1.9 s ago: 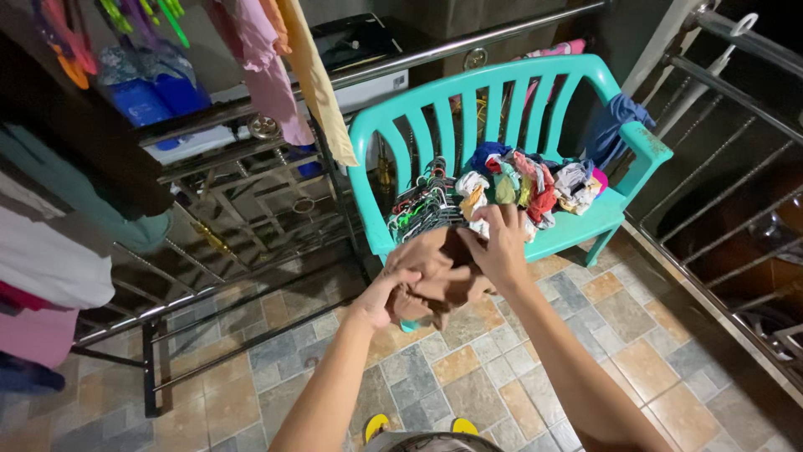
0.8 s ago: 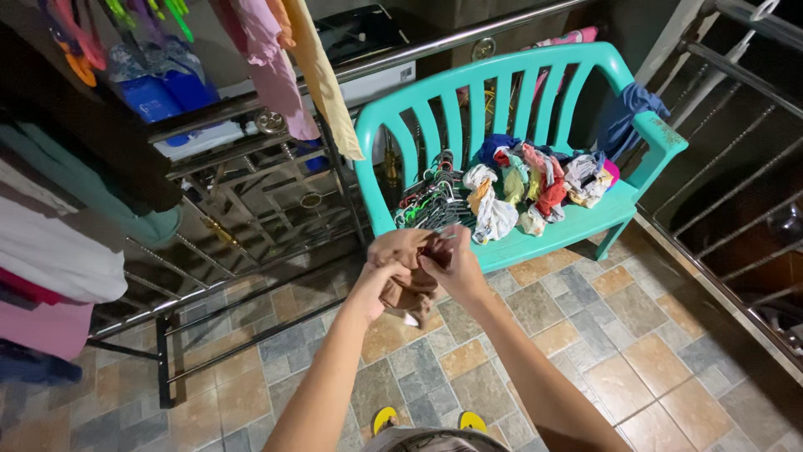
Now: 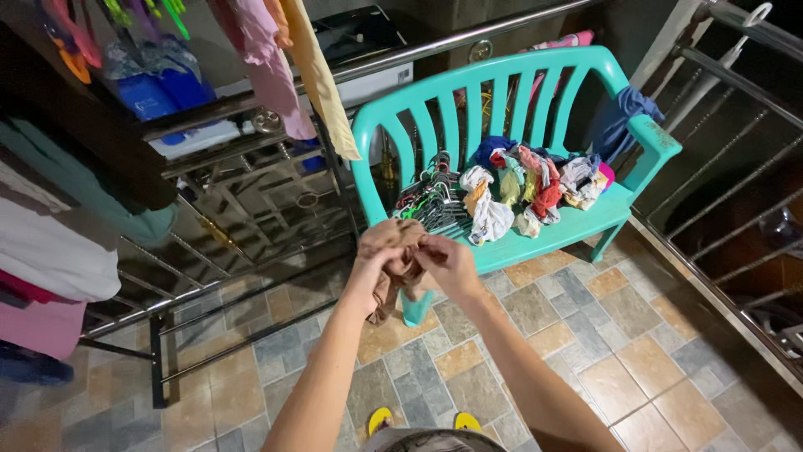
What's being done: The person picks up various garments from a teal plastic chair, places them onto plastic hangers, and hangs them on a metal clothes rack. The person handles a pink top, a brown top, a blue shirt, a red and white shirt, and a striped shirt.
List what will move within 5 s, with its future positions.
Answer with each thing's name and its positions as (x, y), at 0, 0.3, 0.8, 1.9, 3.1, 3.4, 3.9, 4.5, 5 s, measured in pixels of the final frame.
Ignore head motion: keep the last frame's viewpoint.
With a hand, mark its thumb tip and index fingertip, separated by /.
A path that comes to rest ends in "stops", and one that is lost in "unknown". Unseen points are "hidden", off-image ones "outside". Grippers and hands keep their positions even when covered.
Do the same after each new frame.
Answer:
brown drawstring pants: (397, 261) (396, 267) (388, 266) (411, 279) (409, 285) (421, 286) (418, 275) (430, 287) (413, 289)
left hand: (394, 247)/(398, 240) (379, 243)/(395, 230) (376, 246)/(391, 236) (390, 234)/(404, 240) (400, 262)/(410, 266) (396, 258)/(415, 257) (397, 256)/(413, 252) (401, 263)/(422, 260) (392, 254)/(400, 253)
right hand: (420, 257)/(421, 245) (427, 256)/(429, 249) (416, 245)/(421, 231) (460, 280)/(459, 301) (438, 264)/(439, 260) (445, 262)/(441, 256) (429, 273)/(441, 255) (450, 257)/(438, 256) (467, 257)/(461, 244)

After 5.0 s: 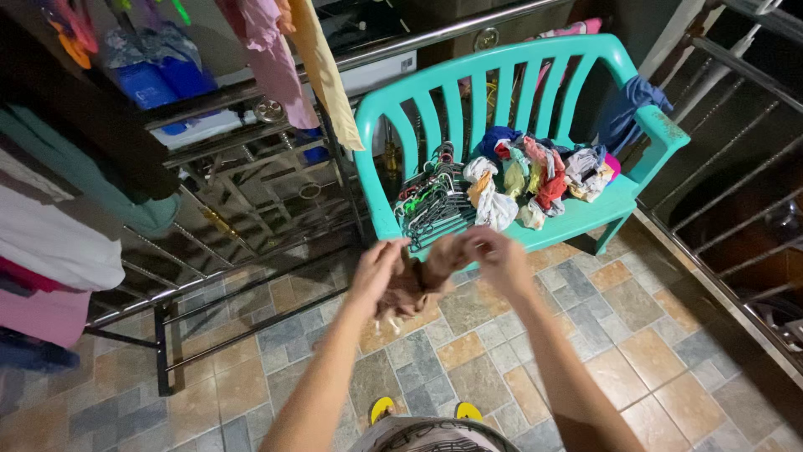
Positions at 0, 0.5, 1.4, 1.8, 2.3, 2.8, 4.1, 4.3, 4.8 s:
brown drawstring pants: (414, 281) (382, 277) (287, 190) (261, 206) (264, 186) (235, 199) (302, 177) (350, 187) (433, 196)
lime green plastic hanger: hidden hidden hidden hidden hidden hidden (337, 95) (379, 121) (421, 147)
left hand: (394, 246)/(402, 245) (390, 236)/(384, 210) (239, 201)/(222, 177) (217, 117)/(218, 114) (237, 205)/(225, 198) (192, 161)/(197, 128) (302, 124)/(311, 125) (313, 135)/(318, 143) (383, 176)/(377, 172)
right hand: (469, 250)/(464, 236) (408, 260)/(404, 251) (355, 99)/(342, 89) (278, 134)/(272, 90) (239, 112)/(224, 103) outside (354, 89)/(350, 94) (388, 124)/(393, 128) (432, 157)/(439, 155)

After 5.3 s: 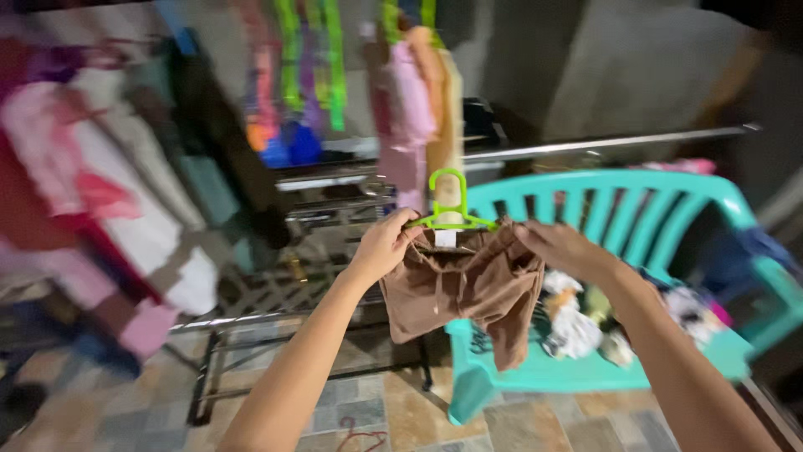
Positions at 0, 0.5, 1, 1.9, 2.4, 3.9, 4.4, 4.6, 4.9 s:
brown drawstring pants: (462, 286) (313, 263) (306, 267) (211, 226) (86, 131) hidden hidden hidden hidden
lime green plastic hanger: (448, 216) (284, 191) (259, 176) (106, 119) (101, 14) hidden hidden hidden hidden
bunch of shirts on hangers: (157, 182) (157, 182) (157, 182) (160, 161) (131, 148) hidden hidden hidden hidden
left hand: (421, 230)/(413, 219) (270, 186)/(280, 161) (145, 192)/(177, 199) (96, 80)/(115, 71) (95, 110)/(103, 76) (586, 282)/(592, 265) (558, 274)/(562, 265) (548, 276)/(553, 266) (541, 277)/(547, 270)
right hand: (520, 233)/(522, 223) (332, 226)/(324, 194) (308, 219)/(316, 184) (160, 172)/(171, 128) (132, 50)/(137, 21) (661, 347)/(672, 323) (610, 296)/(604, 286) (584, 277)/(583, 275) (576, 256)/(577, 252)

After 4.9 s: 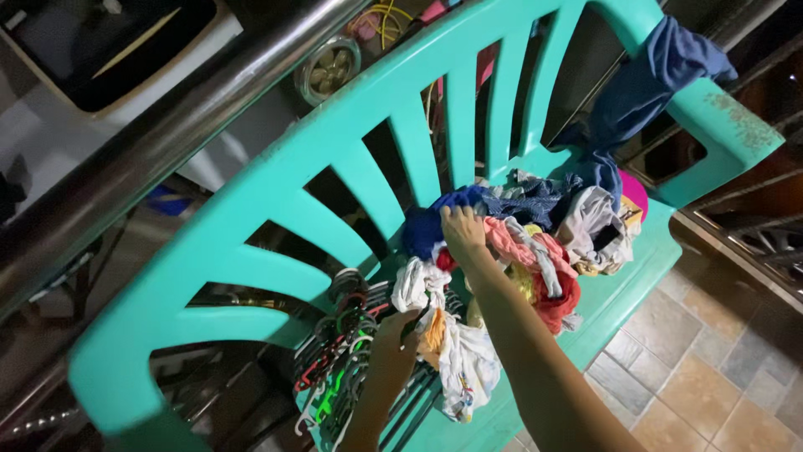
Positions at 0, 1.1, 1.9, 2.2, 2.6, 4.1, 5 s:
blue printed t-shirt: (437, 221) hidden hidden hidden hidden hidden outside
left hand: (411, 334)/(413, 313) outside/(536, 434) outside outside unknown

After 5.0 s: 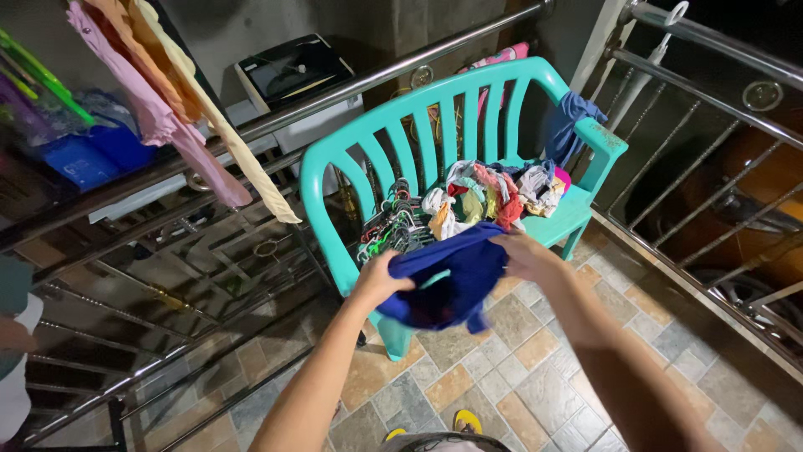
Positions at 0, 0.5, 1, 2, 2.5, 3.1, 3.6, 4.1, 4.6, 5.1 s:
blue printed t-shirt: (447, 279) (439, 272) (431, 273) (411, 274) (430, 270) (417, 284) (433, 305) (390, 279) (400, 245) (408, 242)
left hand: (407, 283)/(400, 261) (374, 252)/(391, 248) (386, 281)/(385, 286) (381, 245)/(382, 248) (419, 230)/(413, 220) (413, 230)/(380, 199) (426, 227)/(429, 228) (380, 234)/(382, 232) (368, 294)/(346, 226) (327, 252)/(331, 250)
right hand: (491, 237)/(485, 235) (498, 266)/(488, 245) (471, 235)/(457, 236) (452, 225)/(436, 233) (450, 233)/(441, 223) (441, 262)/(438, 248) (439, 255)/(442, 252) (420, 249)/(414, 249) (398, 160)/(399, 155) (480, 119)/(483, 114)

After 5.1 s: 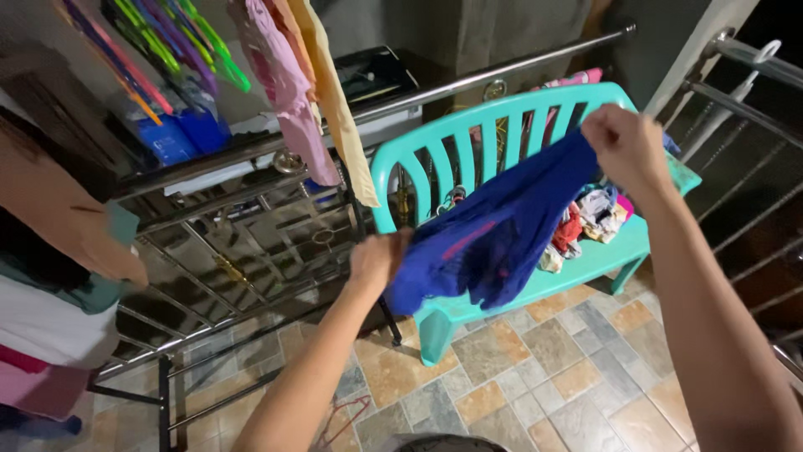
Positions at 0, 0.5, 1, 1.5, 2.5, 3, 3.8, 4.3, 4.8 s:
blue printed t-shirt: (489, 239) (460, 232) (355, 264) (260, 284) (306, 269) (393, 290) (470, 271) (431, 283) (411, 276)
lime green plastic hanger: hidden hidden hidden (251, 22) (355, 124) (416, 219) (468, 197) (425, 194) (391, 197)
left hand: (404, 238)/(406, 237) (373, 226)/(376, 202) (308, 213)/(294, 188) (244, 212)/(243, 185) (309, 205)/(312, 181) (351, 218)/(357, 204) (412, 228)/(407, 212) (376, 234)/(360, 212) (348, 229)/(340, 218)
right hand: (587, 126)/(590, 123) (537, 133)/(544, 135) (367, 137)/(365, 132) (257, 10)/(265, 20) (369, 166)/(364, 167) (447, 238)/(446, 221) (507, 204)/(505, 192) (466, 201)/(465, 186) (453, 187)/(446, 177)

